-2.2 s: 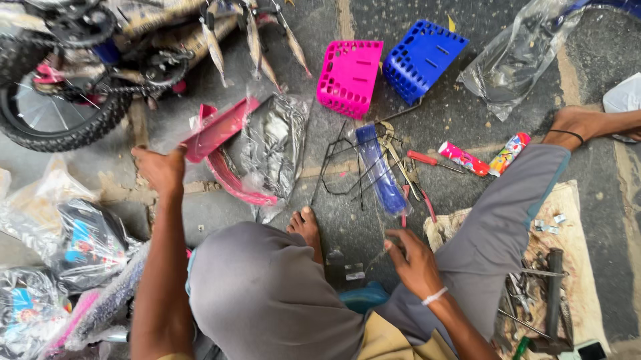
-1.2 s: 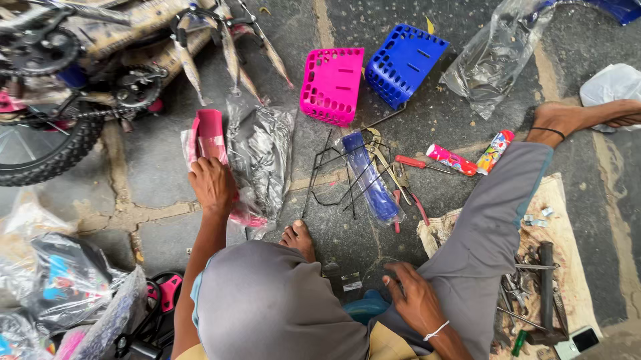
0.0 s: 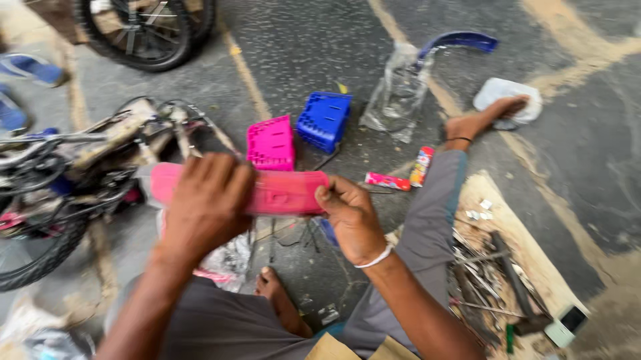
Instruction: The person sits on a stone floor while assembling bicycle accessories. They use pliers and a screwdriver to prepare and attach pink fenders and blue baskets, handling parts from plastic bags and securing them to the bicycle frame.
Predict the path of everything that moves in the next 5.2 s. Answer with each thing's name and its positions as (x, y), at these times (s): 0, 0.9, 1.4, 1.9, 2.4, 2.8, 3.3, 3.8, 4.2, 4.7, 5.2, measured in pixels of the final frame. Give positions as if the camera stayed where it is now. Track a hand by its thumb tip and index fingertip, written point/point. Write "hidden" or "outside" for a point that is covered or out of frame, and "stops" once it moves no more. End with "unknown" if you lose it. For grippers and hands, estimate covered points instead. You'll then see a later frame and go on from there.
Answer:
short pink fender in plastic wrap: (245, 192) (291, 175) (306, 192) (304, 180) (314, 182) (312, 183) (322, 178) (317, 181) (307, 177) (313, 186) (319, 194)
flat metal tire lever: hidden hidden hidden hidden hidden hidden hidden hidden (523, 236) (362, 204) (357, 206)
left hand: (243, 207)/(248, 169) (313, 196)/(297, 163) (318, 188)/(325, 182) (291, 160)/(307, 165) (284, 156)/(313, 167) (294, 159)/(315, 163) (314, 152)/(320, 148) (304, 145)/(314, 149) (293, 146)/(310, 162) (302, 150)/(326, 177) (309, 160)/(332, 186)
right hand: (322, 188)/(317, 198) (343, 161)/(337, 153) (335, 130)/(324, 130) (323, 188)/(313, 187) (321, 193)/(322, 185) (318, 196)/(319, 192) (379, 228)/(377, 213) (444, 331)/(449, 317) (499, 243)/(498, 227) (396, 240)/(380, 211) (398, 241)/(376, 207)

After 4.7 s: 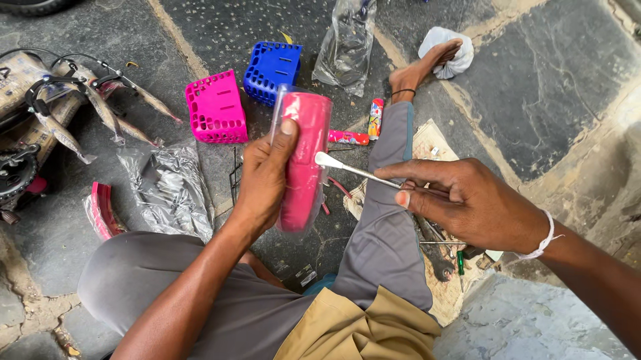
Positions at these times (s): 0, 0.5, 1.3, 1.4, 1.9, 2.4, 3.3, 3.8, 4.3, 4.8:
short pink fender in plastic wrap: (303, 162) (309, 170) (235, 143) (233, 141) (241, 151) (256, 191) (290, 293) (297, 295) (305, 299) (301, 298)
pink-handled pliers: (334, 186) (334, 186) (334, 186) (334, 186) (320, 193) (347, 150) (299, 256) (326, 248) (311, 231) (321, 246)
pink cloud-patterned tube: (349, 138) (349, 138) (349, 138) (348, 125) (367, 82) stops
left hand: (287, 124)/(314, 151) (295, 135)/(321, 160) (201, 108)/(232, 123) (199, 112)/(232, 125) (209, 119)/(240, 139) (221, 142)/(248, 171) (258, 266)/(295, 278) (267, 271)/(301, 281) (279, 289)/(309, 295) (298, 297)/(312, 297)
right hand: (399, 201)/(376, 176) (396, 202)/(371, 173) (340, 182)/(346, 181) (340, 189)/(343, 177) (331, 205)/(335, 200) (362, 180)/(352, 164) (390, 262)/(351, 248) (393, 261)/(373, 243) (355, 282)/(346, 254) (372, 276)/(360, 250)

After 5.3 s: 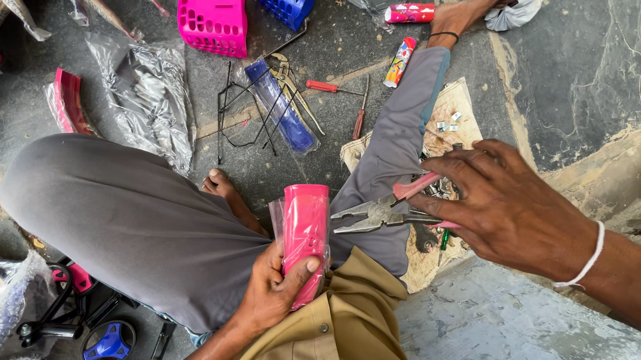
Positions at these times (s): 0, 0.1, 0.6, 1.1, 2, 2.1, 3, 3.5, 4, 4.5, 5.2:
short pink fender in plastic wrap: (304, 240) (308, 242) (320, 242) (371, 152) (383, 110) (386, 116) (353, 88) (290, 116) (241, 124) (233, 117) (216, 131)
pink-handled pliers: (393, 209) (389, 215) (386, 226) (470, 160) (461, 142) (451, 147) (415, 72) (337, 102) (333, 118) (328, 111) (328, 111)
white plastic bag: (514, 13) (514, 13) (514, 13) (514, 13) (514, 13) (514, 13) (514, 13) (514, 13) (514, 13) (514, 13) (503, 0)
left hand: (314, 263)/(318, 249) (319, 268)/(318, 247) (339, 296)/(332, 264) (342, 191)/(330, 167) (382, 179)/(372, 151) (386, 190)/(376, 157) (338, 160)/(336, 155) (291, 156)/(291, 151) (247, 162)/(241, 160) (240, 153)/(230, 157) (226, 151)/(196, 146)
right hand: (452, 229)/(419, 204) (441, 234)/(411, 209) (445, 235)/(415, 211) (545, 153)/(532, 127) (474, 140)/(497, 129) (463, 146)/(471, 127) (427, 97)/(415, 98) (345, 120)/(342, 106) (325, 133)/(335, 124) (452, 22)/(454, 20) (488, 39)/(513, 24)

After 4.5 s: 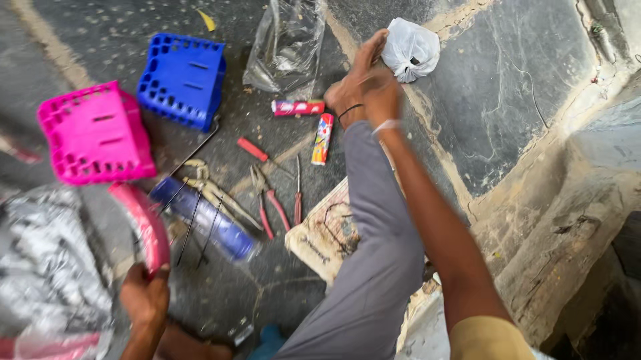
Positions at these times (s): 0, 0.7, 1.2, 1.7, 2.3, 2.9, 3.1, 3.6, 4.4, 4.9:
short pink fender in plastic wrap: (146, 226) (127, 248) (124, 244) (83, 240) stops
pink-handled pliers: (266, 198) (266, 198) (266, 198) (266, 198) (266, 198) (260, 201) (251, 213) (244, 299) (235, 304) (247, 308)
white plastic bag: (411, 50) (415, 46) (416, 65) (393, 85) (215, 260) (192, 262) (191, 270) (188, 268) (195, 259) (197, 277)
short blue fender in plastic wrap: (204, 218) (204, 218) (204, 218) (186, 227) (120, 169) (113, 169) stops
black wire fender stays: (190, 222) (190, 222) (190, 222) (163, 241) (119, 185) stops
left hand: (164, 263)/(153, 270) (146, 265)/(105, 271) (168, 267)/(138, 260) (237, 286)/(252, 265) (170, 244)/(166, 227) (158, 285)/(154, 266) (155, 291)/(152, 267) (178, 279)/(170, 272) (187, 288)/(185, 283) (184, 285)/(187, 276)
right hand: (368, 82)/(370, 79) (407, 77)/(426, 62) (405, 88)/(422, 82) (416, 91)/(425, 95) (234, 258)/(223, 241) (268, 207)/(271, 213) (272, 227)/(269, 228) (260, 330)/(259, 317) (238, 317)/(242, 316) (260, 297)/(258, 311)

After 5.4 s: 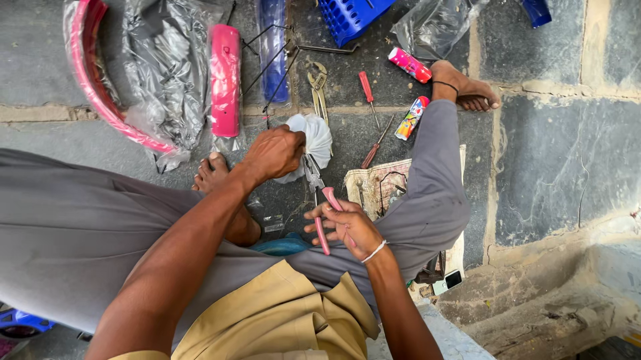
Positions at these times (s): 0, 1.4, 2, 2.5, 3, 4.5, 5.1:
pink-handled pliers: (319, 195) (361, 179) stops
white plastic bag: (309, 142) (303, 139) (320, 148) (320, 145) (357, 141) (410, 127) (433, 128)
left hand: (300, 148)/(294, 147) (292, 152)/(294, 149) (294, 154)/(294, 146) (298, 121)/(283, 89) (342, 100)/(345, 120) (437, 77)/(416, 80) (443, 71)/(428, 77)
right hand: (328, 207)/(320, 212) (311, 160)/(315, 144) (346, 146)/(345, 155) (353, 155)/(350, 147) (403, 128)/(392, 119) (450, 128)/(442, 136) (496, 119)/(483, 127)

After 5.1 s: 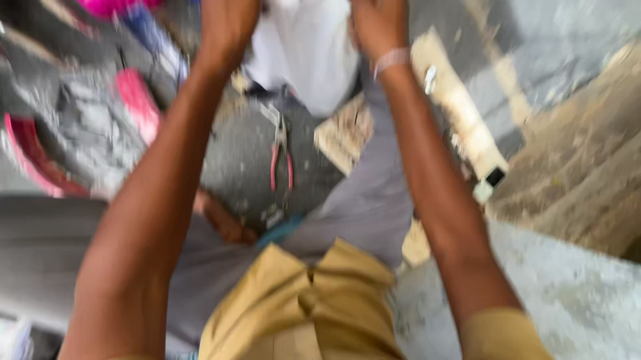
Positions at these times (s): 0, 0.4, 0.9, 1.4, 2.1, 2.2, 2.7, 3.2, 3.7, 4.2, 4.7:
small clear packet of bolts: hidden hidden (256, 55) (262, 43) (211, 122) (202, 124) (230, 145) (215, 154) (223, 135) (217, 134) (245, 130)
right hand: outside/(351, 11) outside (307, 100)/(313, 100) (274, 62)/(279, 46) (247, 129)/(258, 108) (238, 132)/(239, 115) (273, 110)/(262, 113) (238, 143)/(244, 119) (246, 133)/(255, 95) (257, 130)/(264, 118) (283, 102)/(272, 114)

